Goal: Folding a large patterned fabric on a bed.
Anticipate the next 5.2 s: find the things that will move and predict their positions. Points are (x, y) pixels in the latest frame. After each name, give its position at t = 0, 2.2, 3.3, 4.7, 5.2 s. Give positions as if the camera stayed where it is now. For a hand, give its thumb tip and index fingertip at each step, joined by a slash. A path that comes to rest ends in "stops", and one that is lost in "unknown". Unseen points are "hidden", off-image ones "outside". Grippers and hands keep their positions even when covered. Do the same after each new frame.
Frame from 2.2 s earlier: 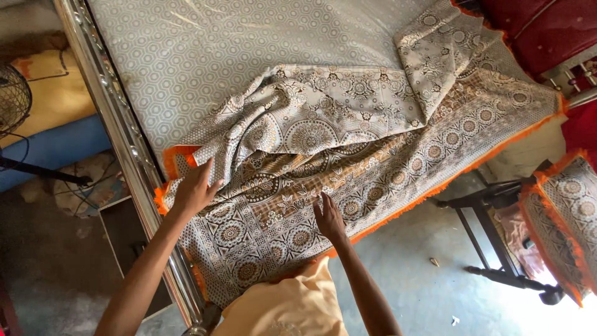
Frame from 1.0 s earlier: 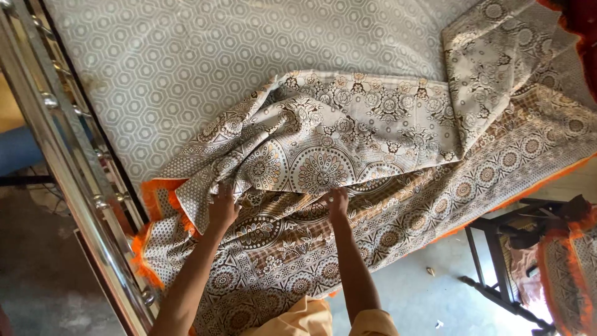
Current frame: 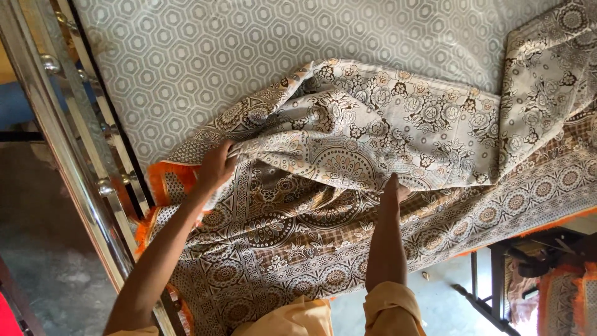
patterned bedsheet with orange fringe: (368, 187) (332, 143) (330, 156) stops
left hand: (235, 156)/(234, 149) (54, 23)/outside (229, 212)/(211, 189) (245, 315)/(235, 292) (238, 328)/(225, 306)
right hand: (392, 173)/(405, 188) outside (357, 186)/(370, 169) (350, 310)/(366, 297) (348, 316)/(365, 305)

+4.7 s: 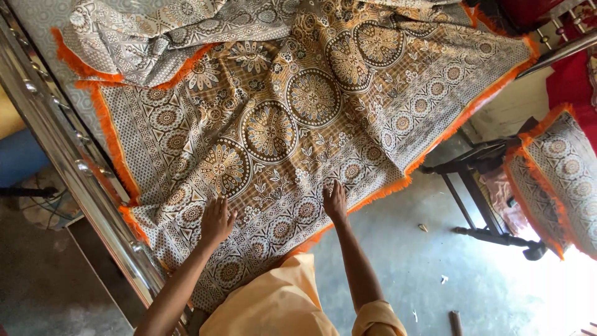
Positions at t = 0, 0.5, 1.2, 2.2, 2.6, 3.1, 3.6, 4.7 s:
left hand: (236, 211)/(223, 196) (229, 213)/(214, 196) (226, 213)/(209, 196) (227, 210)/(211, 192) (226, 211)/(210, 194) (227, 213)/(211, 196) (228, 215)/(212, 197) (234, 207)/(219, 189)
right hand: (324, 186)/(336, 177) (324, 192)/(337, 182) (324, 198)/(339, 188) (328, 201)/(343, 193) (330, 203)/(345, 195) (331, 203)/(346, 196) stops

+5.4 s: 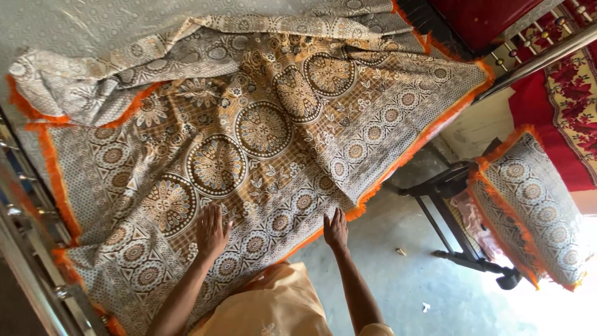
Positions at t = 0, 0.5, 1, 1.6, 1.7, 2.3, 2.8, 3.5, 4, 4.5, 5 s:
patterned bedsheet with orange fringe: (238, 145) (238, 145) (238, 145) (238, 145) (238, 145) (238, 145) (238, 145) (238, 145) (309, 156) (325, 155) (357, 151)
left hand: (231, 221)/(217, 203) (256, 230)/(240, 216) (264, 250)/(245, 241) (266, 263)/(248, 255) (269, 263)/(251, 255) (301, 249)/(286, 240) (338, 233)/(322, 225) (371, 197)/(356, 187) (371, 200)/(368, 184) (407, 206)/(395, 193) (443, 198)/(432, 184)
right hand: (325, 214)/(338, 206) (333, 212)/(340, 197) (331, 218)/(326, 200) (342, 201)/(336, 198) (342, 200)/(337, 198) (356, 203)/(356, 187) (376, 196)/(374, 184) (407, 176)/(416, 167) (420, 175)/(421, 174) (443, 168)/(442, 167) (468, 152)/(470, 148)

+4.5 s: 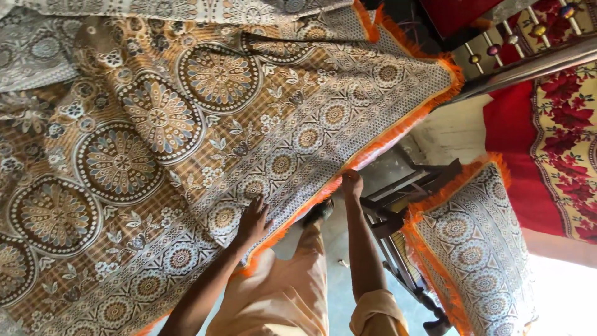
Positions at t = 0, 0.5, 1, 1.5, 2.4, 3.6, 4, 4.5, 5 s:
patterned bedsheet with orange fringe: (173, 149) (224, 147) (281, 134) (269, 141) (299, 135) (263, 141) stops
left hand: (275, 220)/(267, 203) (323, 214)/(315, 197) (361, 189)/(356, 176) (372, 183)/(369, 177) (362, 181)/(362, 171) (344, 199)/(328, 183) (319, 209)/(302, 195) (317, 213)/(299, 199) (304, 209)/(302, 205)
right hand: (345, 173)/(346, 171) (379, 158)/(385, 152) (439, 108)/(442, 99) (422, 87)/(428, 91) (459, 81)/(464, 71) (411, 130)/(422, 112) (391, 151)/(399, 132) (371, 158)/(374, 139) (371, 155)/(376, 136)

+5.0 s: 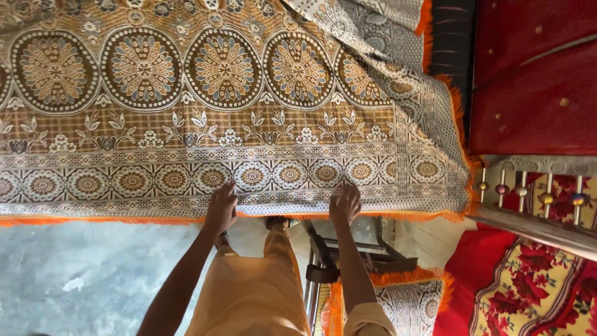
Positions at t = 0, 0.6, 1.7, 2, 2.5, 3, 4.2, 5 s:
patterned bedsheet with orange fringe: (229, 107) (213, 107) (209, 111) (213, 106) (202, 104) (201, 99) (181, 104) (159, 56)
left hand: (232, 205)/(233, 201) (233, 200)/(235, 191) (236, 198)/(237, 193) (238, 199)/(241, 188) (243, 199)/(244, 186) (242, 196)/(244, 184) (237, 161)/(239, 147) (220, 61)/(225, 46)
right hand: (332, 196)/(347, 183) (371, 201)/(378, 214) (388, 179)/(376, 171) (390, 177)/(377, 171) (376, 157)/(365, 148) (382, 151)/(373, 146) (385, 158)/(378, 155) (341, 130)/(329, 145)

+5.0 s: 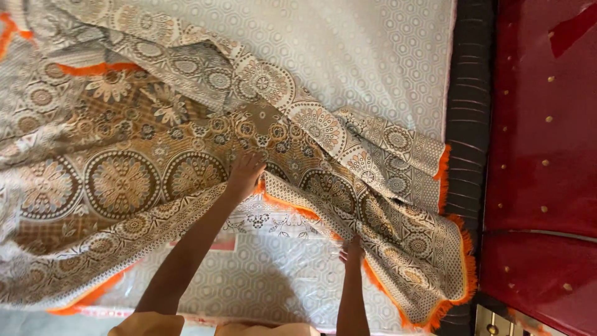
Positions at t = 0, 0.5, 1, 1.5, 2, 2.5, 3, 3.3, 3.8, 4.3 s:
patterned bedsheet with orange fringe: (205, 154) (199, 153) (189, 151) (183, 139) (179, 148) (171, 146) (187, 147) (185, 163) (209, 181) (219, 173)
left hand: (258, 174)/(265, 164) (257, 161)/(267, 141) (254, 154)/(268, 115) (271, 163)/(264, 144) (267, 174)/(264, 146) (227, 148)/(231, 141) (194, 126)/(194, 122) (245, 160)/(234, 157) (269, 199)/(263, 173) (214, 124)/(223, 115)
right hand: (359, 233)/(345, 244) (366, 221)/(367, 230) (367, 181)/(356, 181) (341, 86)/(347, 92) (265, 91)/(294, 81) (268, 143)/(296, 121) (291, 127)/(306, 109) (301, 88)/(318, 71) (291, 91)/(329, 82) (269, 152)/(302, 137)

